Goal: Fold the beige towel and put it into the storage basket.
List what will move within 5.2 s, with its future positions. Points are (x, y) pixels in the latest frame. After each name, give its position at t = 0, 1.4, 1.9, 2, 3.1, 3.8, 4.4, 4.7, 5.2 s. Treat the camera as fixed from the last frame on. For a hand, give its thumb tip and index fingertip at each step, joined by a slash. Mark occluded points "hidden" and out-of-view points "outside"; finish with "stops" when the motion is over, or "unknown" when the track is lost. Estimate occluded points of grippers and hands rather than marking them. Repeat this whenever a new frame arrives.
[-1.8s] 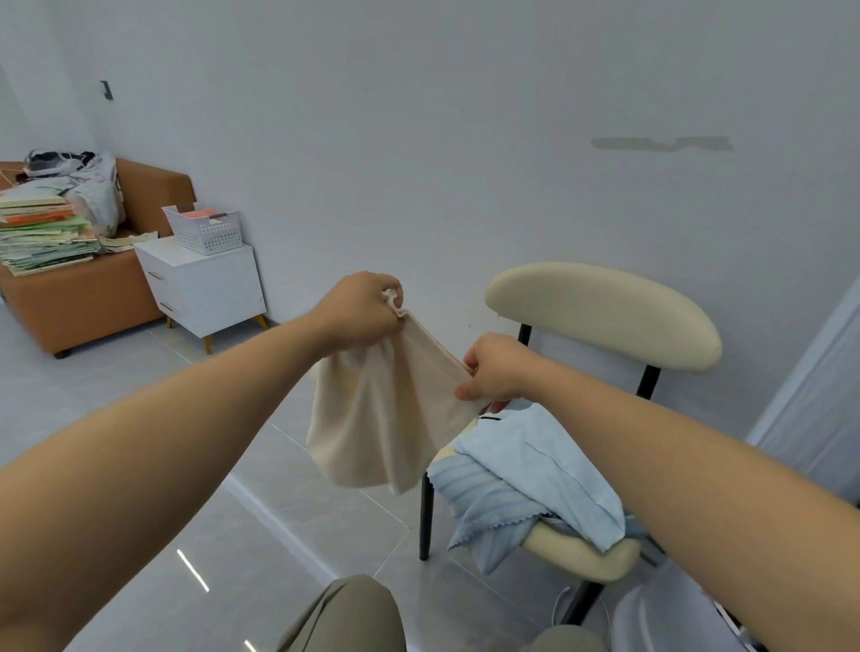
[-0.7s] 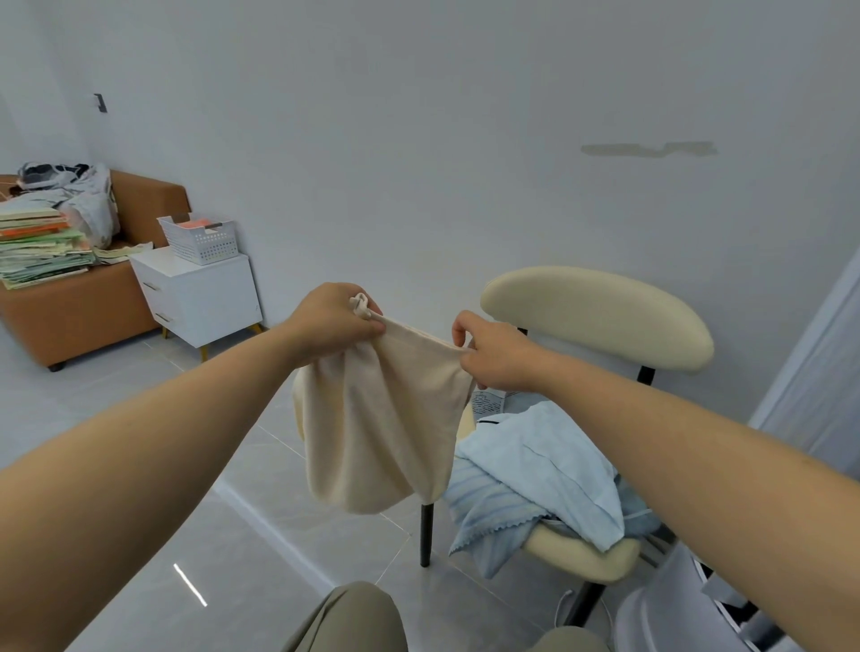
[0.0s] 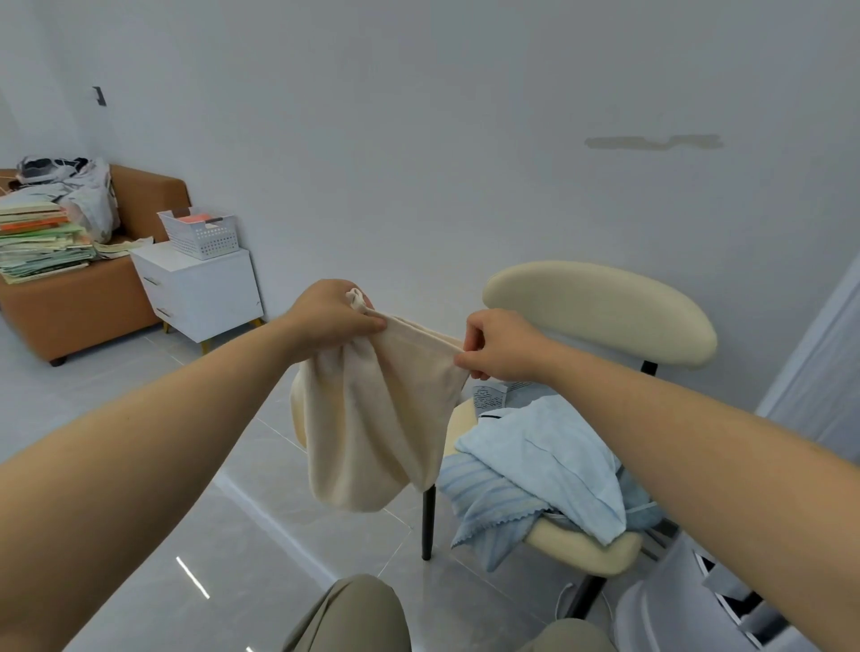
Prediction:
beige towel: (376, 410) (472, 405) (473, 378) (476, 381) (495, 456) (510, 426) (518, 341) (526, 349) (558, 343)
left hand: (382, 321)/(372, 318) (403, 329)/(412, 338) (361, 293)/(368, 307) (371, 317)/(377, 335) (439, 291)/(440, 286) (490, 318)/(468, 288) (473, 378)/(484, 366) (412, 407)/(406, 413) (496, 382)/(491, 322)
right hand: (463, 359)/(471, 354) (588, 300)/(584, 319) (632, 307)/(626, 319) (631, 298)/(620, 311) (617, 295)/(590, 300) (509, 298)/(525, 312) (526, 189)/(537, 213) (580, 188)/(590, 212) (576, 179)/(582, 196)

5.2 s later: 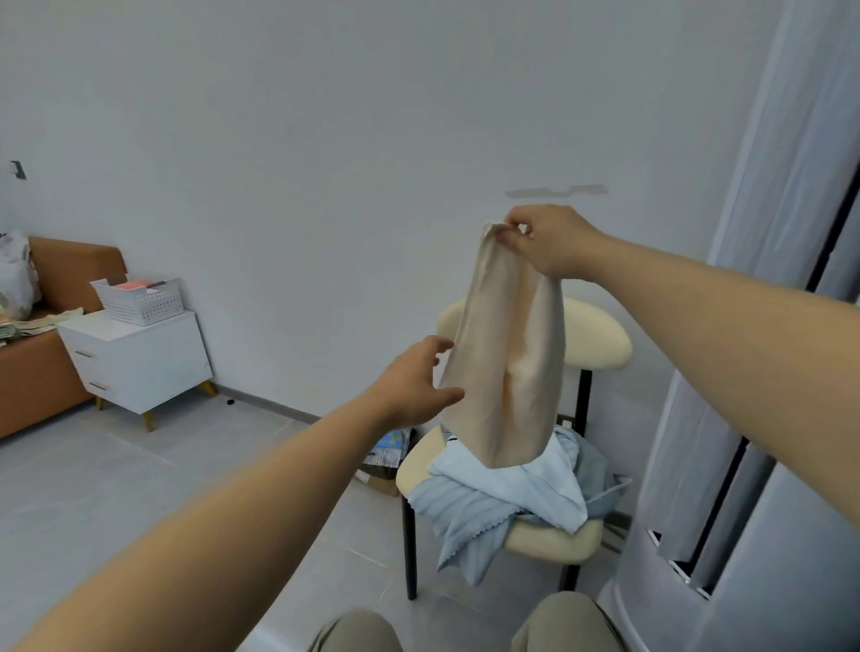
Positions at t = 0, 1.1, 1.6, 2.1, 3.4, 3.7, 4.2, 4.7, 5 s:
beige towel: (505, 352) (461, 393) (487, 375) (500, 362) (497, 484) (496, 479) (476, 441) (441, 374) (437, 332)
left hand: (461, 390)/(450, 343) (371, 306)/(373, 320) (405, 314)/(408, 322) (413, 327)/(413, 332) (423, 457)/(425, 454) (423, 450)/(423, 445) (385, 419)/(379, 419) (322, 317)/(320, 325) (296, 280)/(286, 284)
right hand: (500, 226)/(507, 238) (563, 327)/(548, 334) (563, 317)/(572, 329) (594, 321)/(595, 332) (559, 452)/(562, 449) (559, 445)/(564, 441) (574, 414)/(560, 406) (545, 322)/(547, 318) (568, 267)/(573, 262)

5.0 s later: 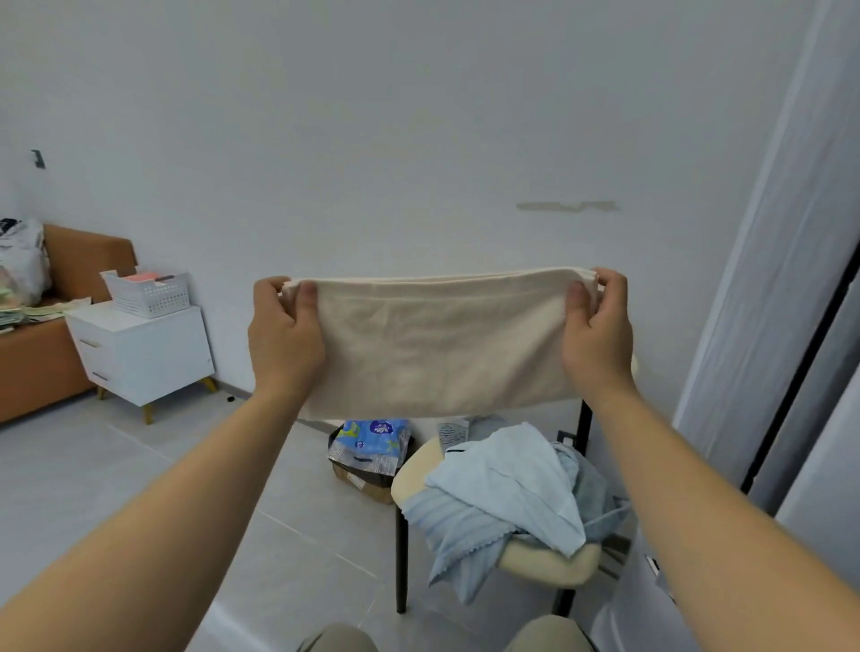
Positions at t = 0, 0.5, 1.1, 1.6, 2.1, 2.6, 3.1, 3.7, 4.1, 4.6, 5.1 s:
beige towel: (441, 344) (442, 416) (441, 476) (413, 471) (388, 430) (300, 237) (96, 108) (112, 157) (101, 179) (117, 219) (130, 222)
left hand: (301, 283)/(291, 287) (341, 348)/(335, 370) (430, 387)/(418, 400) (434, 394)/(417, 401) (393, 380)/(392, 374) (262, 170)/(267, 179) outside/(43, 21) (64, 117)/(70, 130) (57, 134)/(55, 147) (96, 202)/(94, 211) (120, 215)/(119, 222)
right hand: (578, 284)/(584, 280) (543, 352)/(547, 370) (443, 393)/(450, 413) (444, 434)/(416, 413) (410, 431)/(420, 419) (327, 206)/(338, 202) (111, 25)/(133, 43) (127, 101)/(134, 109) (115, 147)/(122, 176) (135, 206)/(142, 220) (146, 221)/(144, 225)

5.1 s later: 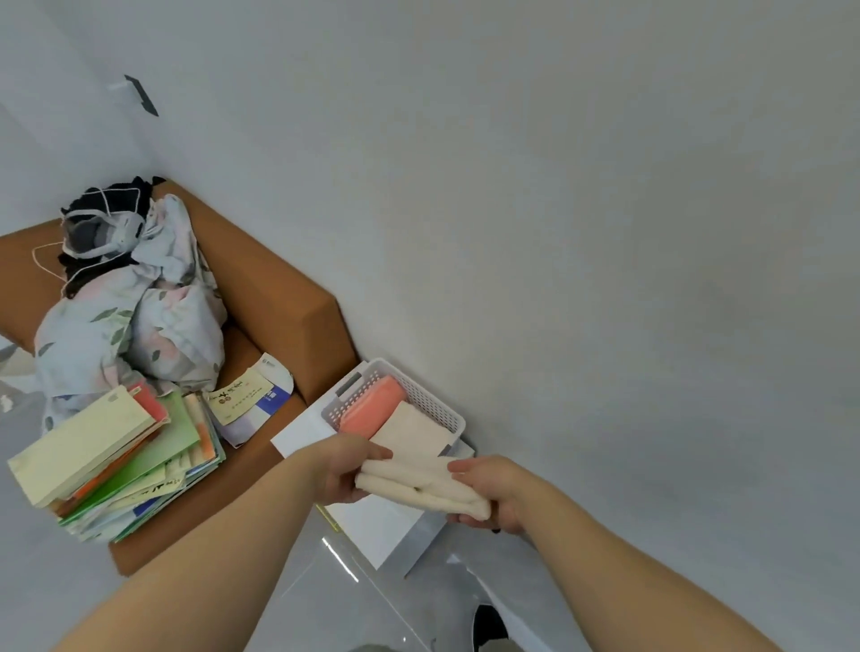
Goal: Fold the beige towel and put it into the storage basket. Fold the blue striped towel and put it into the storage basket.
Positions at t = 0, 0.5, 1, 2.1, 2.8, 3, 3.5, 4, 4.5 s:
beige towel: (422, 484) (397, 408) (401, 424) (391, 410) hidden hidden hidden hidden hidden
left hand: (393, 463)/(384, 455) (364, 406)/(392, 389) (374, 434)/(399, 413) (436, 487)/(443, 489) outside unknown
right hand: (455, 474)/(447, 472) (418, 434)/(429, 409) (403, 461)/(430, 437) (466, 524)/(463, 513) unknown

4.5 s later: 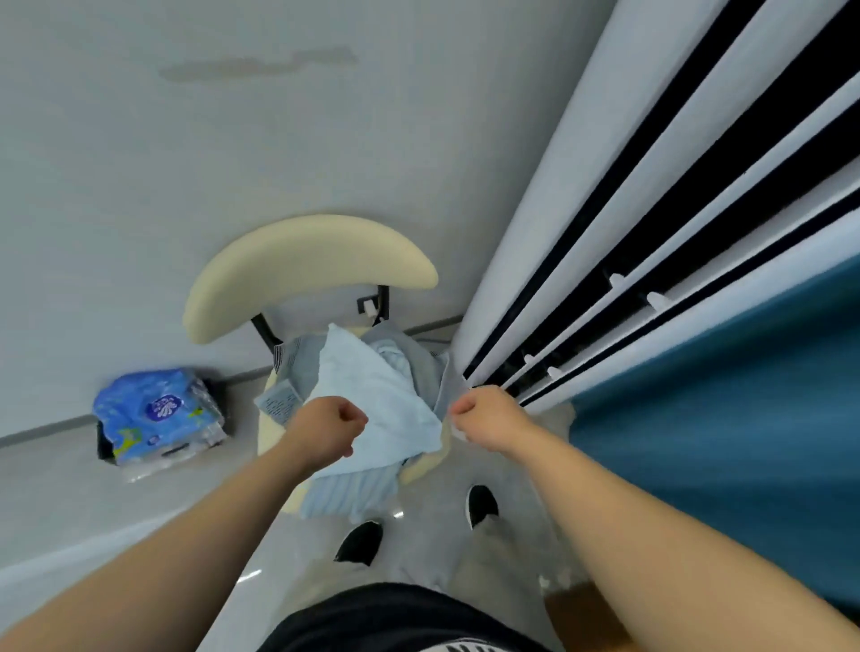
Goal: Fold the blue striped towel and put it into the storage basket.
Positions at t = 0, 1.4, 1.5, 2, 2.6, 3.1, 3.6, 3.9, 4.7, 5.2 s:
light blue towel with black, blue and green stripes: (376, 403) (382, 460) (382, 467) (374, 455) (365, 453) (318, 507) (308, 474) (306, 454) (346, 457) (357, 467)
left hand: (355, 423)/(358, 430) (415, 526)/(365, 515) (416, 542)/(384, 516) (319, 609)/(329, 571) (410, 534)/(382, 520) (333, 565)/(325, 562) (336, 567)/(323, 578) (317, 591)/(302, 621) (364, 607)/(349, 608) (351, 602)/(318, 643)
right hand: (461, 416)/(450, 412) (414, 522)/(411, 514) (415, 549)/(411, 539) (411, 456)/(424, 432) (393, 459)/(368, 477) (424, 436)/(414, 432) (419, 402)/(404, 408) (437, 382)/(414, 373) (454, 375)/(439, 366) (453, 373)/(461, 381)

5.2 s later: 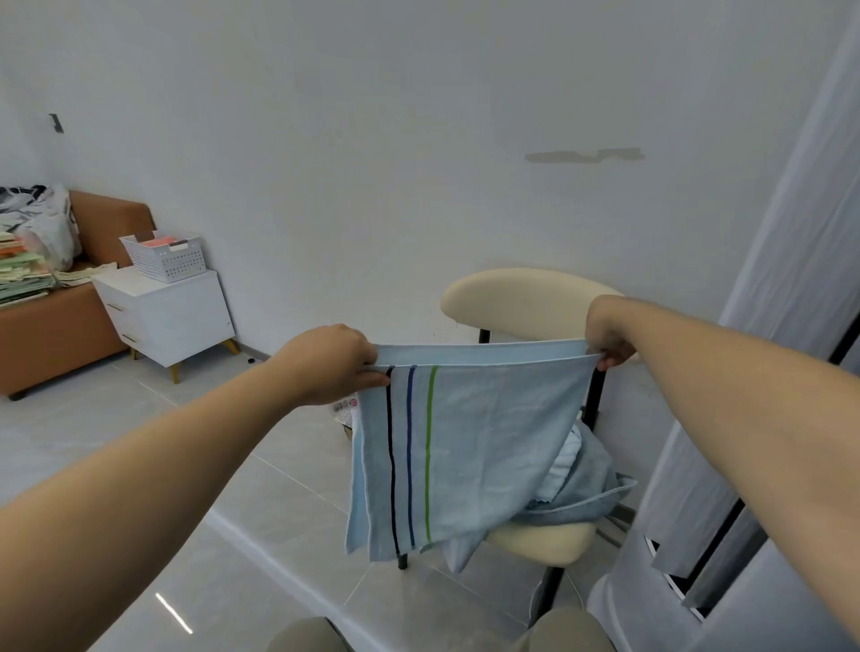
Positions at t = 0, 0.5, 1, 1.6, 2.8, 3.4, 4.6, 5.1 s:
light blue towel with black, blue and green stripes: (464, 437) (470, 398) (475, 431) (468, 416) (376, 459) (442, 391) (421, 387) (469, 391)
left hand: (389, 376)/(351, 376) (395, 345)/(375, 355) (389, 325)/(374, 327) (363, 315)/(369, 328) (412, 313)/(387, 301) (413, 358)/(415, 326) (321, 298)/(312, 310) (385, 300)/(381, 314)
right hand: (604, 364)/(608, 366) (608, 309)/(603, 316) (601, 347)/(592, 340) (598, 355)/(600, 365) (409, 305)/(405, 308) (473, 237)/(469, 246) (536, 264)/(526, 274) (597, 278)/(590, 290)

